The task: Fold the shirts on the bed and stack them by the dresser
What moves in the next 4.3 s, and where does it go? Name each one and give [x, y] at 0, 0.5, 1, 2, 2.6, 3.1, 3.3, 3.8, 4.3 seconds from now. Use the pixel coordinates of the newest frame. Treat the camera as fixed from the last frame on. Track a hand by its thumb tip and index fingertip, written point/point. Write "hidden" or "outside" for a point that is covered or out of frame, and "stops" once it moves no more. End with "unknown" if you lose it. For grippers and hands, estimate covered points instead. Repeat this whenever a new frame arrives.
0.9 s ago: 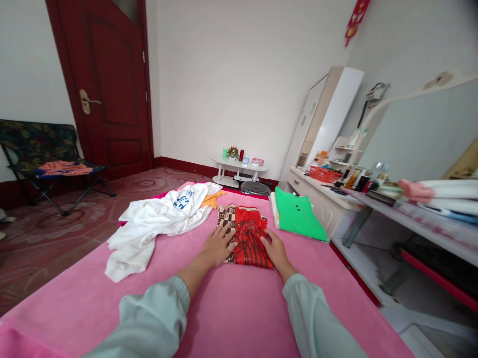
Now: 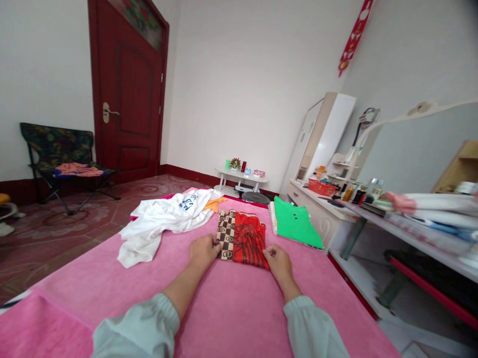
red and checkered shirt: [243, 239] [242, 241] [241, 240] [234, 241] [220, 200] [232, 233] [237, 240] [236, 239] [240, 257]
left hand: [221, 244]/[214, 245] [216, 244]/[215, 241] [223, 245]/[228, 240] [220, 246]/[219, 235] [219, 219]/[224, 214] [252, 264]/[251, 268] [218, 234]/[218, 232] [210, 238]/[206, 233] [216, 256]/[212, 259]
right hand: [267, 250]/[267, 255] [265, 252]/[265, 254] [262, 253]/[260, 255] [225, 215]/[229, 215] [237, 191]/[237, 189] [271, 240]/[272, 236] [262, 246]/[261, 245] [249, 261]/[253, 248] [265, 261]/[265, 264]

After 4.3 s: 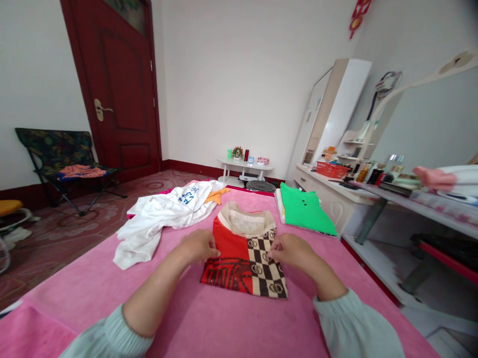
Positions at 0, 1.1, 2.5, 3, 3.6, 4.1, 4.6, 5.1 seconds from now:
left hand: [219, 251]/[215, 255] [235, 244]/[238, 237] [217, 204]/[221, 209] [217, 202]/[216, 200] [246, 236]/[248, 224] [233, 234]/[238, 221] [220, 242]/[212, 224] [222, 241]/[221, 226]
right hand: [273, 254]/[273, 257] [261, 246]/[256, 242] [261, 246]/[256, 241] [261, 246]/[256, 240] [267, 240]/[263, 231] [271, 238]/[275, 239] [269, 245]/[273, 246] [265, 244]/[271, 232]

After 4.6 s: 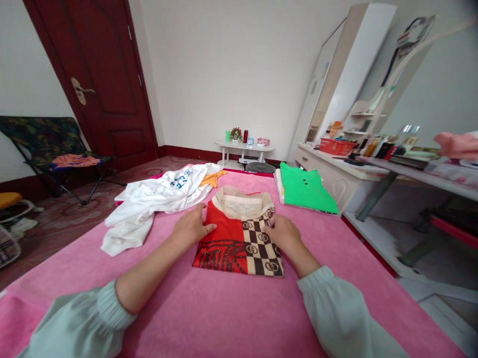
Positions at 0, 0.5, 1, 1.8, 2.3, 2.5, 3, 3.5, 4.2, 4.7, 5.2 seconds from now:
red and checkered shirt: [239, 234] [239, 233] [242, 231] [242, 231] [241, 223] [241, 220] [241, 214] stops
left hand: [214, 226]/[206, 208] [216, 224]/[214, 210] [236, 249]/[231, 223] [236, 280]/[236, 260] [215, 249]/[227, 252] [223, 224]/[226, 224] [227, 210]/[225, 209] [222, 223]/[230, 204] [225, 204]/[221, 192] stops
right hand: [266, 227]/[270, 227] [261, 226]/[268, 213] [260, 267]/[267, 254] [276, 275]/[274, 260] [270, 247]/[266, 244] [265, 224]/[265, 221] [263, 220]/[264, 211] [265, 214]/[268, 210] [272, 211]/[272, 206] [261, 218]/[269, 205] [263, 220]/[268, 207]

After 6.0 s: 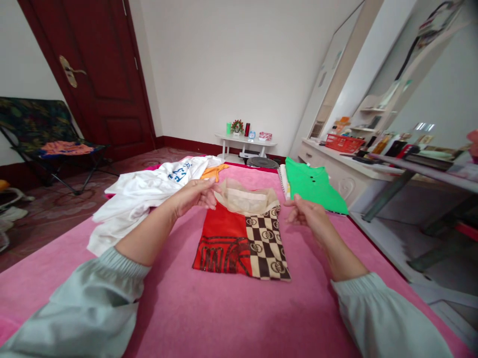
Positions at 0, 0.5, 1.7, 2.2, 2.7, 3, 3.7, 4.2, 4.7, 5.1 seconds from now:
red and checkered shirt: [242, 235] [242, 234] [257, 228] [293, 181] [322, 144] [308, 181] [302, 184] [309, 188] stops
left hand: [216, 182]/[218, 196] [221, 214]/[213, 209] [239, 219]/[251, 216] [231, 193]/[228, 184] [233, 198]/[230, 185] stops
right hand: [291, 199]/[284, 207] [269, 227]/[273, 211] [260, 228]/[257, 208] unknown

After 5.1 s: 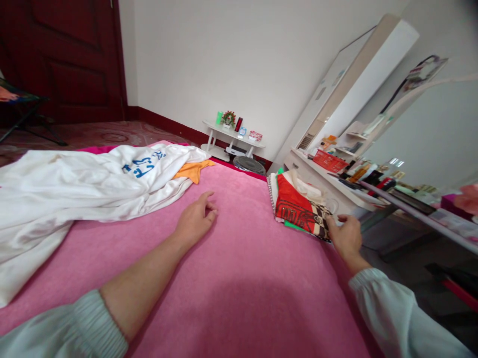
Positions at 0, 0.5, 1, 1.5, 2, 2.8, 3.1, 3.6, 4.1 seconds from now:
red and checkered shirt: [302, 207] [306, 207] [314, 210] stops
white shirt with blue lettering: [111, 179] [111, 179] [111, 179] [111, 179] [108, 177] [153, 209] [216, 215] [251, 236] [243, 225]
left hand: [214, 212]/[216, 194] [214, 212]/[216, 195] [215, 212]/[216, 195] [216, 230]/[223, 219] [160, 212]/[167, 191] [259, 260]/[268, 254] [227, 232]/[238, 216] [185, 286]/[200, 234] [211, 213]/[207, 208]
right hand: [329, 219]/[338, 218] [335, 219]/[339, 217] [302, 220]/[305, 209] [219, 249]/[227, 228] [222, 256]/[219, 241] [239, 249]/[244, 227] [307, 232]/[309, 225] [311, 231]/[323, 221] [290, 238]/[293, 234]

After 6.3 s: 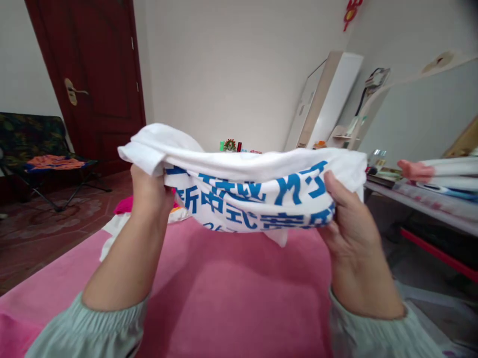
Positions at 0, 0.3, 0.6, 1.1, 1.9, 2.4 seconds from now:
white shirt with blue lettering: [243, 191] [239, 206] [242, 216] [244, 218] [237, 206] [237, 219]
left hand: [168, 152]/[168, 152] [191, 163]/[190, 159] [213, 204]/[206, 201] [241, 248]/[224, 249] [193, 187]/[190, 188] [180, 186]/[179, 188]
right hand: [322, 173]/[311, 173] [277, 202]/[281, 185] [269, 218]/[271, 214] [261, 242]/[272, 246] [286, 215]/[286, 217] [265, 223]/[264, 220]

